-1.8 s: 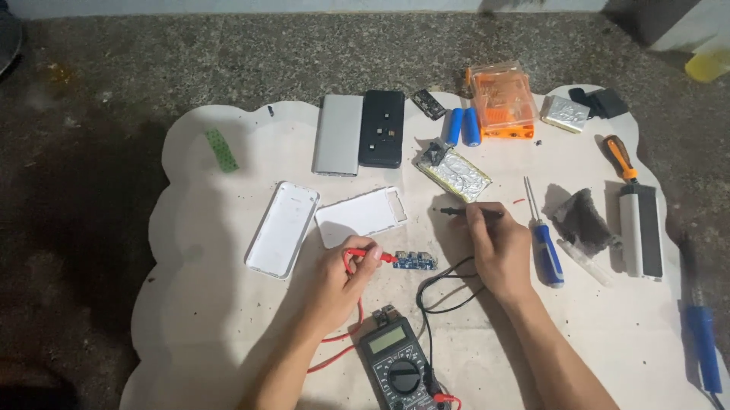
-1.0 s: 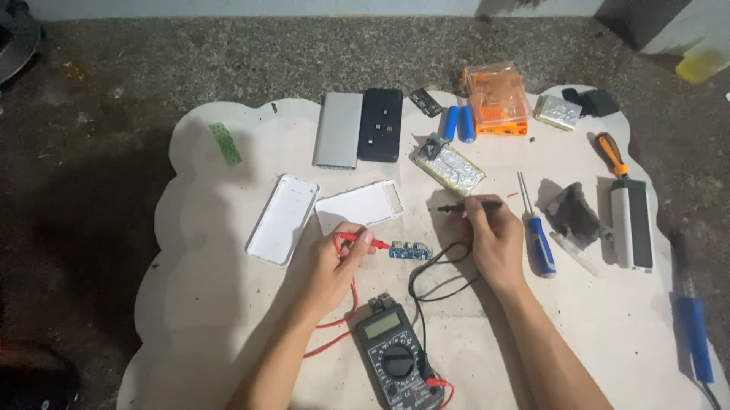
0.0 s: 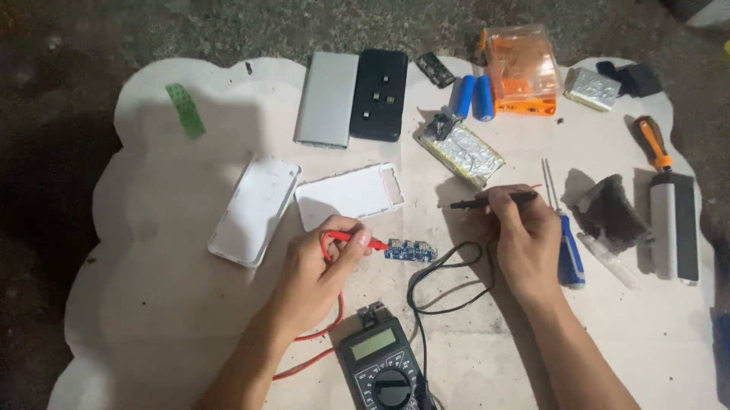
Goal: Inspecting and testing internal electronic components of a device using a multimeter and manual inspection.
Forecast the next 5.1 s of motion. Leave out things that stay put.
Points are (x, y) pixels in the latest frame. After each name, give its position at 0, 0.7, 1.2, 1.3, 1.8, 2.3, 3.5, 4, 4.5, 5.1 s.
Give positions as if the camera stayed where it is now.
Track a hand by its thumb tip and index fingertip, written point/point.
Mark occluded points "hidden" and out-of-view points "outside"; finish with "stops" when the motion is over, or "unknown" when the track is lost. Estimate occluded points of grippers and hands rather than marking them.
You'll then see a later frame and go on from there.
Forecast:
black multimeter probe: (490, 202) (504, 203) (496, 203) (495, 204) (478, 232) (463, 235) hidden hidden hidden (473, 251)
right hand: (501, 185)/(485, 199) (513, 188)/(496, 204) (502, 193)/(489, 199) (502, 193)/(489, 199) (473, 218)/(454, 232) (458, 219)/(449, 234) unknown

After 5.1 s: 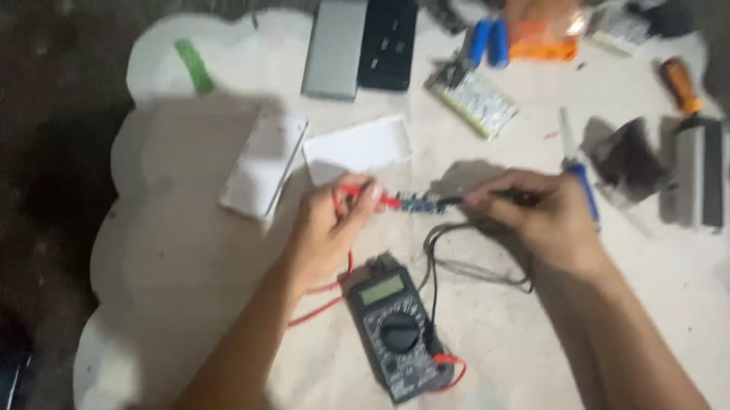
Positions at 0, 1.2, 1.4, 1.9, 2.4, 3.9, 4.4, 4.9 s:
red multimeter probe: (376, 197) (393, 174) (388, 180) (390, 179) (392, 181) (385, 173) (387, 176) (391, 185)
left hand: (377, 190)/(384, 193) (396, 162)/(401, 179) (387, 167)/(392, 185) (391, 170)/(393, 185) (394, 169)/(394, 187) (380, 157)/(398, 189) (384, 162)/(398, 189) (394, 169)/(386, 204)
right hand: (470, 202)/(471, 195) (470, 197)/(473, 197) (481, 193)/(482, 194) (468, 206)/(469, 207) (464, 206)/(468, 209) (485, 190)/(482, 199) (472, 202)/(468, 205) (463, 210)/(459, 216)

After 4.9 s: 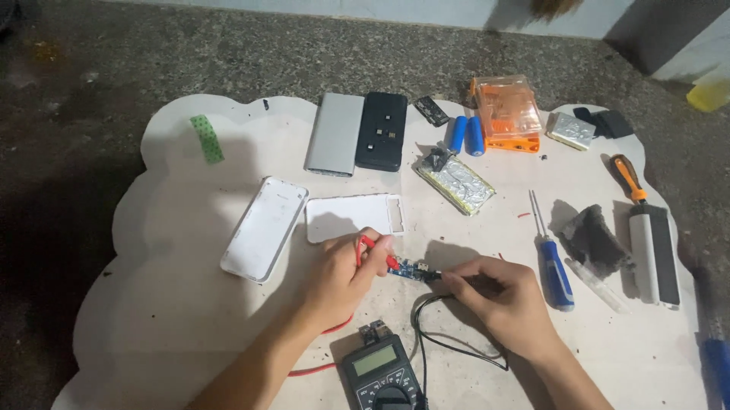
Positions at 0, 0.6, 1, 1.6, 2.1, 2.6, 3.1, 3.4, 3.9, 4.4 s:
red multimeter probe: (383, 254) (373, 254) (362, 251) (356, 263) (381, 265) (380, 263) (372, 266) (354, 284) (355, 285) (353, 278)
black multimeter probe: (459, 278) (459, 277) (476, 260) (471, 265) (453, 275) (452, 278) (479, 251) stops
left hand: (387, 241)/(378, 271) (390, 243)/(381, 270) (377, 237)/(379, 259) (373, 241)/(375, 254) (395, 250)/(384, 267) (393, 248)/(374, 270) (386, 253)/(379, 266) (363, 260)/(361, 266) (362, 246)/(346, 196) (340, 219)/(327, 222)
right hand: (448, 278)/(444, 283) (448, 281)/(444, 283) (465, 265)/(464, 270) (461, 271)/(458, 273) (445, 281)/(439, 278) (443, 283)/(432, 276) (480, 255)/(480, 248) (513, 244)/(514, 241) (614, 234)/(637, 216) (660, 259)/(684, 247)

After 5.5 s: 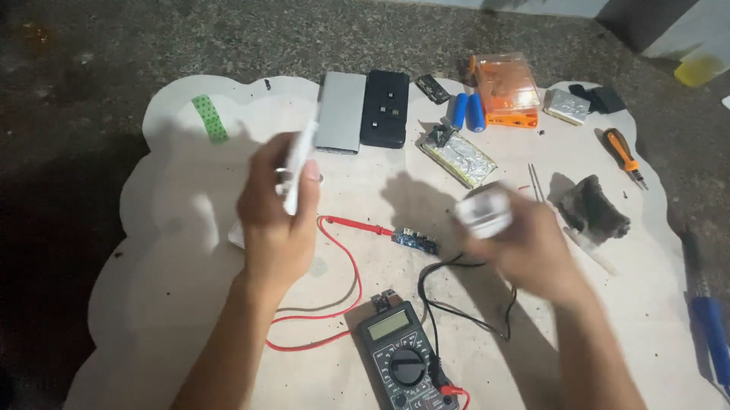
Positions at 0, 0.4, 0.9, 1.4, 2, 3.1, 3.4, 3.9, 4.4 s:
small blue circuit board: (415, 241) (418, 236) (401, 250) (391, 236) (365, 232) (364, 215) (368, 215) (369, 222) (374, 215)
white case cover with cutout: (300, 165) (368, 221) (414, 210) (407, 223) stops
white and black cleaning brush tool: (482, 216) (447, 233) (449, 256) (515, 231) (441, 235) (411, 264) (420, 255) (430, 247) (419, 257)
left hand: (311, 168)/(297, 141) (372, 206)/(357, 185) (390, 209)/(439, 225) (373, 206)/(413, 216) (348, 195)/(402, 198) (322, 193)/(390, 187) (328, 195)/(396, 188) (342, 196)/(393, 182) (339, 192)/(401, 196)
right hand: (463, 241)/(471, 205) (436, 253)/(446, 220) (407, 266)/(432, 242) (553, 197)/(533, 186) (416, 249)/(421, 216) (390, 274)/(392, 236) (400, 265)/(400, 231) (412, 256)/(429, 216) (395, 272)/(402, 232)

